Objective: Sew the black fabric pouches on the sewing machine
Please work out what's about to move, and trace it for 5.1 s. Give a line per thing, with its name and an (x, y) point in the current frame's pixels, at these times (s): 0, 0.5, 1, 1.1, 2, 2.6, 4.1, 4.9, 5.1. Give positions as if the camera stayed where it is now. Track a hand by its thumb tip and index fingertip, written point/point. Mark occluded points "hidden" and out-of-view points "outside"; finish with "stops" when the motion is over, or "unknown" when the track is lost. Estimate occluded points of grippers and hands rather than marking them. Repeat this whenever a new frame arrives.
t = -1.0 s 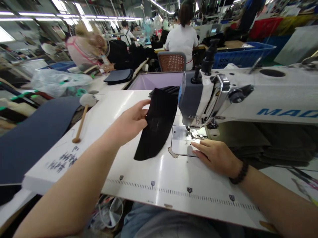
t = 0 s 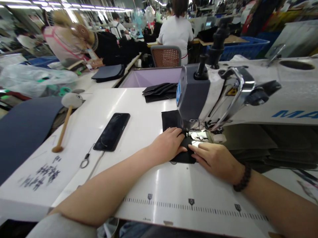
left hand: (188, 149)/(183, 139) (187, 147)/(184, 136) (186, 146)/(184, 135) (187, 146)/(184, 135) (184, 161)/(184, 153) (186, 159)/(183, 159) (178, 153)/(178, 158) (179, 154)/(177, 157) (180, 155)/(177, 156)
right hand: (194, 155)/(189, 149) (193, 152)/(189, 146) (193, 151)/(188, 145) (192, 151)/(188, 145) (200, 158)/(201, 162) (196, 165)/(192, 160) (197, 167)/(194, 161) stops

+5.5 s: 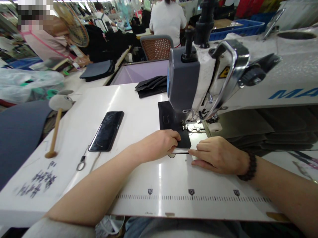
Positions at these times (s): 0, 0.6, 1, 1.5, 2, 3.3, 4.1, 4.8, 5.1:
left hand: (175, 146)/(175, 150) (177, 146)/(175, 150) (176, 146)/(176, 149) (170, 140)/(172, 145) (184, 147)/(184, 143) (183, 148)/(185, 145) (184, 148)/(184, 146) (178, 149)/(180, 148) (179, 145)/(179, 145)
right hand: (193, 162)/(189, 154) (192, 161)/(188, 153) (192, 163)/(188, 154) (189, 159)/(187, 147) (189, 157)/(193, 151) (191, 156)/(192, 150) (193, 153)/(195, 151) (190, 157)/(188, 147) (189, 154)/(187, 145)

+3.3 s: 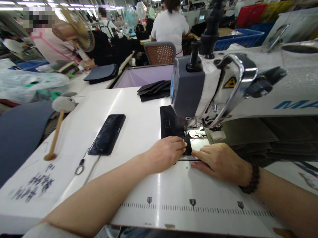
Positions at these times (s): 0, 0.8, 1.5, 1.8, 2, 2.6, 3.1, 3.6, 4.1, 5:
black fabric pouch: (174, 130) (174, 130) (174, 129) (173, 127) (172, 124) (171, 117) (169, 116) (168, 118) (157, 145) (158, 144)
left hand: (185, 154)/(186, 151) (186, 154)/(185, 152) (180, 155)/(182, 154) (181, 151)/(181, 152) (181, 147)/(181, 147) (178, 139)/(182, 138) (178, 139)/(182, 137) (179, 139)/(183, 138) (189, 157)/(185, 154) (182, 161)/(184, 159)
right hand: (193, 163)/(194, 157) (195, 161)/(197, 158) (192, 164)/(190, 154) (191, 161)/(189, 151) (191, 157)/(189, 146) (190, 154)/(188, 141) (189, 154)/(188, 141) (190, 154)/(188, 141) (193, 155)/(192, 147) (193, 164)/(193, 158)

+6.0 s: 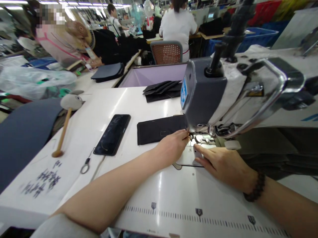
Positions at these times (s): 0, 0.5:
left hand: (187, 145)/(191, 142) (182, 146)/(184, 142)

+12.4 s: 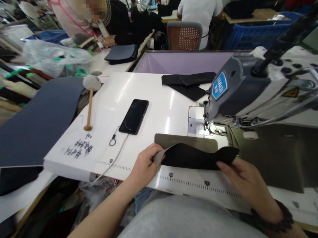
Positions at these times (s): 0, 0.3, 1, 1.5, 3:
olive and black fabric panel: (193, 153) (191, 152) (189, 151) (189, 151) (183, 149)
left hand: (163, 155)/(165, 157) (158, 152)/(158, 137) (159, 149)/(163, 142) (159, 148)/(163, 141) (160, 144)/(162, 140)
right hand: (220, 162)/(216, 162) (215, 159)/(221, 146) (211, 158)/(209, 150) (209, 158)/(209, 150) (210, 154)/(207, 149)

